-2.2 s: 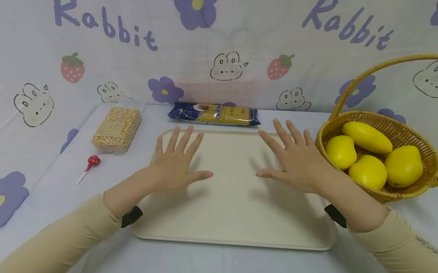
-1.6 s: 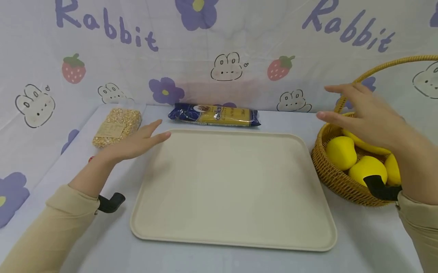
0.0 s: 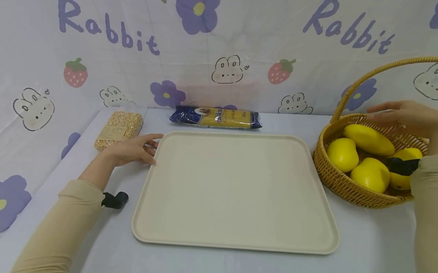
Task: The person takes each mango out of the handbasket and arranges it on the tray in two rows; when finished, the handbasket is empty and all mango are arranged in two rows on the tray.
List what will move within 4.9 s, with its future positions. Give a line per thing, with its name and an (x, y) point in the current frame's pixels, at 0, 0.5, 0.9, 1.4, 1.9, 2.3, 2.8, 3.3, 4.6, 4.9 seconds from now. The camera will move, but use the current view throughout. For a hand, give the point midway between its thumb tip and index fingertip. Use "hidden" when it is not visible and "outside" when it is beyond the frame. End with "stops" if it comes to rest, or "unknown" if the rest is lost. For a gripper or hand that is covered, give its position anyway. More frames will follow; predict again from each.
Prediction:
yellow mango: (370, 140) (370, 140) (370, 140) (369, 141) (372, 141) (376, 120) (354, 117) (314, 115) (230, 125) (219, 126)
right hand: (358, 116) (359, 123) (359, 131) (358, 136) (359, 135) (359, 118) (339, 115) (306, 113) (233, 122) (223, 121)

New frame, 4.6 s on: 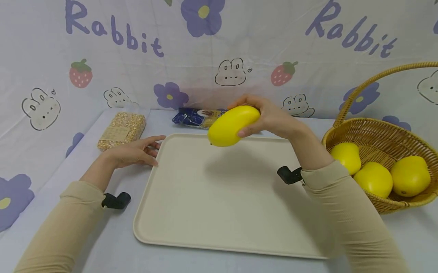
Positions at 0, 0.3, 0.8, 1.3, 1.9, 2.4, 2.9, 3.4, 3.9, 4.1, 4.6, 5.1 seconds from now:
yellow mango: (233, 126) (222, 127) (206, 135) (202, 151) (202, 154) stops
right hand: (236, 123) (226, 122) (213, 128) (207, 141) (209, 142) (210, 140) (214, 135) (233, 119) (275, 99) (293, 95) (325, 102) (340, 114)

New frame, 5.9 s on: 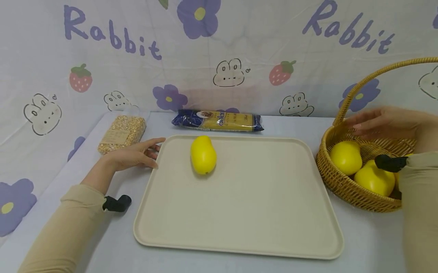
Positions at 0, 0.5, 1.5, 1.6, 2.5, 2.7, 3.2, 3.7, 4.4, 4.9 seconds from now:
yellow mango: (346, 157) (346, 157) (346, 156) (346, 155) (333, 123) (317, 123) (287, 120) (265, 125) (248, 137) (243, 145)
right hand: (339, 128) (336, 137) (335, 146) (337, 146) (323, 115) (309, 114) (285, 112) (266, 115) (248, 126) (239, 131)

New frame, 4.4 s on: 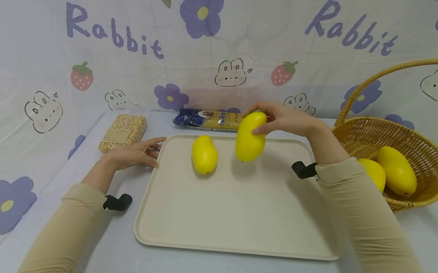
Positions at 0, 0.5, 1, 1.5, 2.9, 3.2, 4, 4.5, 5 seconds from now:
yellow mango: (250, 136) (244, 145) (238, 149) (237, 150) (240, 150) stops
right hand: (249, 126) (240, 131) (236, 133) (238, 135) (241, 135) (244, 134) (273, 115) (314, 102) (340, 101)

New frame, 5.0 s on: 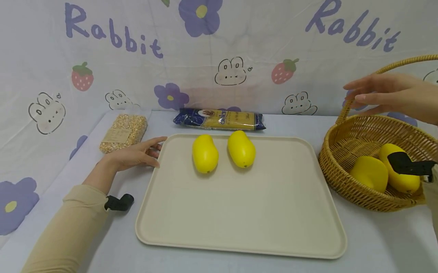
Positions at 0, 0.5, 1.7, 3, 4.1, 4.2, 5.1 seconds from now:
yellow mango: (369, 174) (369, 174) (369, 174) (360, 166) (294, 138) (285, 142) (235, 175)
right hand: (341, 99) (349, 116) (346, 150) (340, 153) (287, 130) (279, 134) (231, 165)

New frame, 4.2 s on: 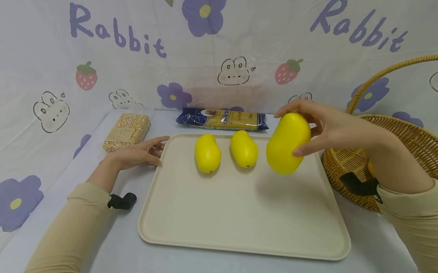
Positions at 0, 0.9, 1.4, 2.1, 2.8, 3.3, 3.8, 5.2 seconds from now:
yellow mango: (288, 143) (237, 176) (223, 194) (213, 210) (212, 210) stops
right hand: (282, 135) (234, 165) (221, 179) (210, 188) (211, 185) (214, 183) (214, 182) (219, 178)

